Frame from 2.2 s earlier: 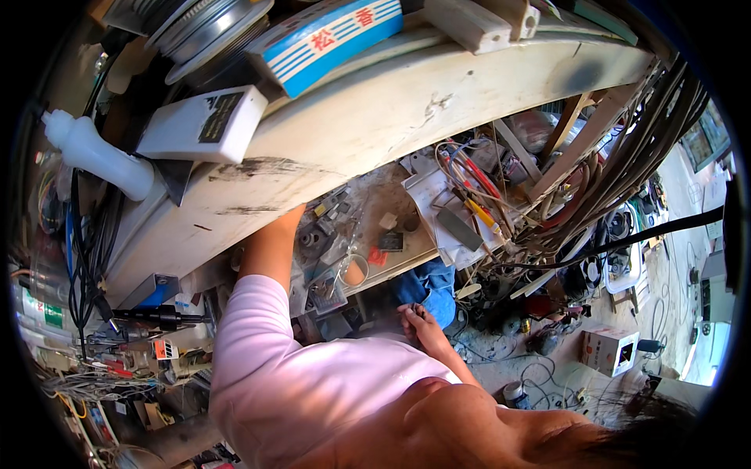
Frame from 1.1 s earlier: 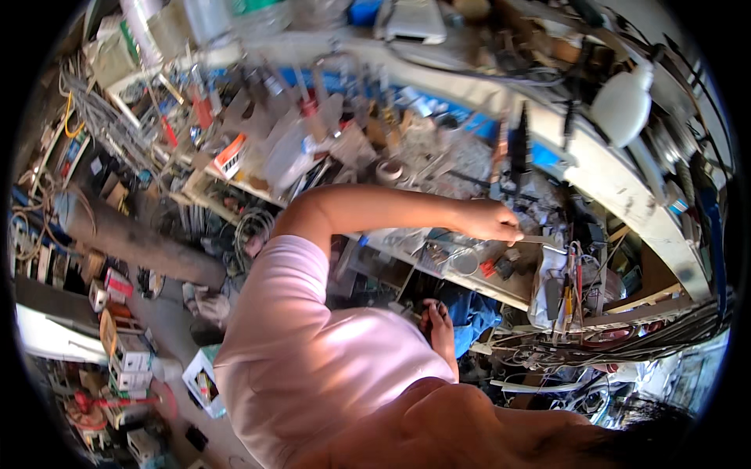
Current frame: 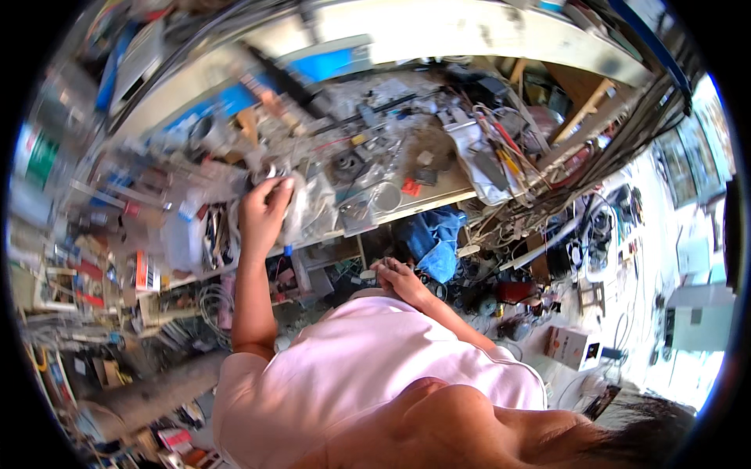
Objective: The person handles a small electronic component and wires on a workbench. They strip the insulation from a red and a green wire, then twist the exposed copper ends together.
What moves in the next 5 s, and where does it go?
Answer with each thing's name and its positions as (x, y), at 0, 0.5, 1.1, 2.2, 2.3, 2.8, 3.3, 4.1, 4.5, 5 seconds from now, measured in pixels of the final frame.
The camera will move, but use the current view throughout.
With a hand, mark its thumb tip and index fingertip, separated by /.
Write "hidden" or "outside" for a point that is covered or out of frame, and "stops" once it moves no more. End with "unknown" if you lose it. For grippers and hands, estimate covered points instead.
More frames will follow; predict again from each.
small flat metal tool with wires: (375, 273) (386, 267) (409, 258) (362, 282) (361, 283) (358, 290) (360, 285) (360, 281) (350, 283) (368, 273)
left hand: (290, 181)/(289, 180) (421, 93)/(413, 89) (405, 94)/(400, 88) (275, 247)/(283, 251) (258, 256)/(263, 254) (223, 236)/(221, 240) (117, 269)/(120, 265) (68, 255)/(68, 255) (217, 269)/(227, 271) (346, 130)/(356, 142)
right hand: (380, 266)/(373, 269) (403, 260)/(395, 261) (415, 257)/(406, 258) (366, 273)/(362, 276) (365, 277)/(360, 280) (364, 283)/(359, 287) (360, 277)/(356, 282) (356, 273)/(352, 279) (349, 282)/(345, 286) (368, 272)/(361, 276)

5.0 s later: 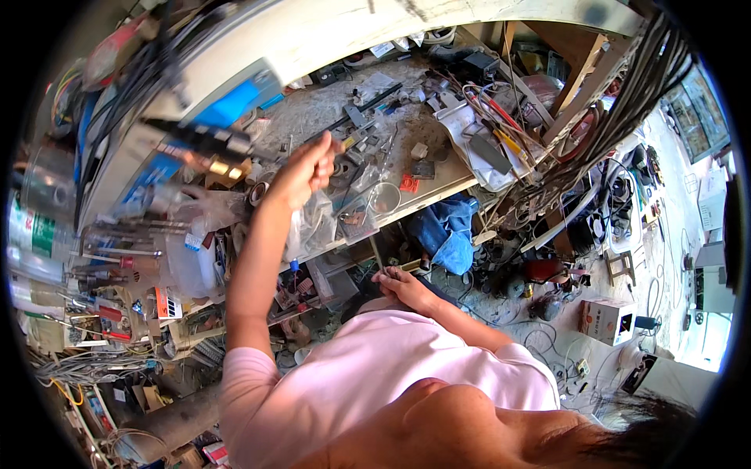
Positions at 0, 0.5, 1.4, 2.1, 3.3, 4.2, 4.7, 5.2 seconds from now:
small flat metal tool with wires: (381, 277) (398, 264) (401, 262) (403, 261) (423, 258) (404, 263) stops
left hand: (329, 139)/(343, 148) (353, 94)/(348, 98) (365, 113)/(354, 104) (398, 77)/(388, 75) (445, 99)/(431, 94) (420, 117)/(424, 103) (388, 143)/(388, 137) (413, 118)/(406, 111)
right hand: (380, 276)/(375, 280) (406, 262)/(399, 267) (418, 253)/(412, 256) (423, 252)/(416, 257) (428, 254)/(421, 256) (424, 252)/(418, 256) (431, 252)/(425, 256) (430, 251)/(424, 254)

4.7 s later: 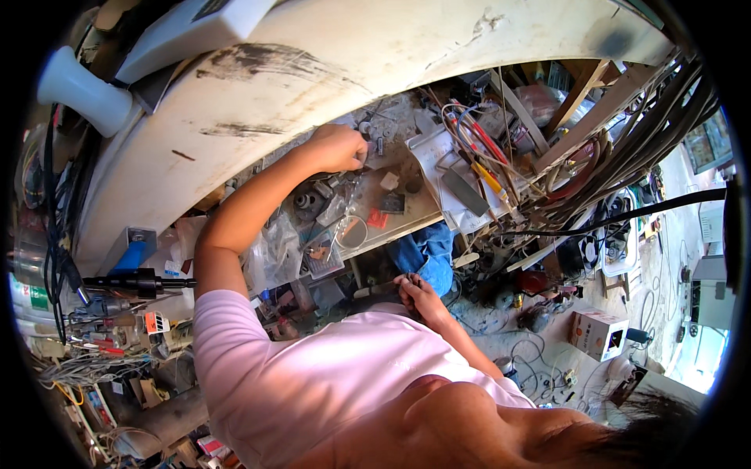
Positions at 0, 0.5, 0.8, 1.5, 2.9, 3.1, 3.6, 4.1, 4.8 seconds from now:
small flat metal tool with wires: (375, 290) (378, 288) (376, 290) (363, 298) (391, 281) (392, 279) (386, 282) (391, 279) (394, 275)
left hand: (358, 168)/(359, 161) (388, 136)/(382, 128) (387, 138)/(384, 130) (235, 254)/(230, 256) (407, 108)/(400, 102) (375, 130)/(376, 120) (434, 109)/(438, 108) (358, 142)/(359, 138) (418, 110)/(417, 107)
right hand: (403, 280)/(398, 282) (402, 279)/(396, 281) (403, 281)/(397, 283) (379, 284)/(373, 287) (398, 277)/(392, 279) stops

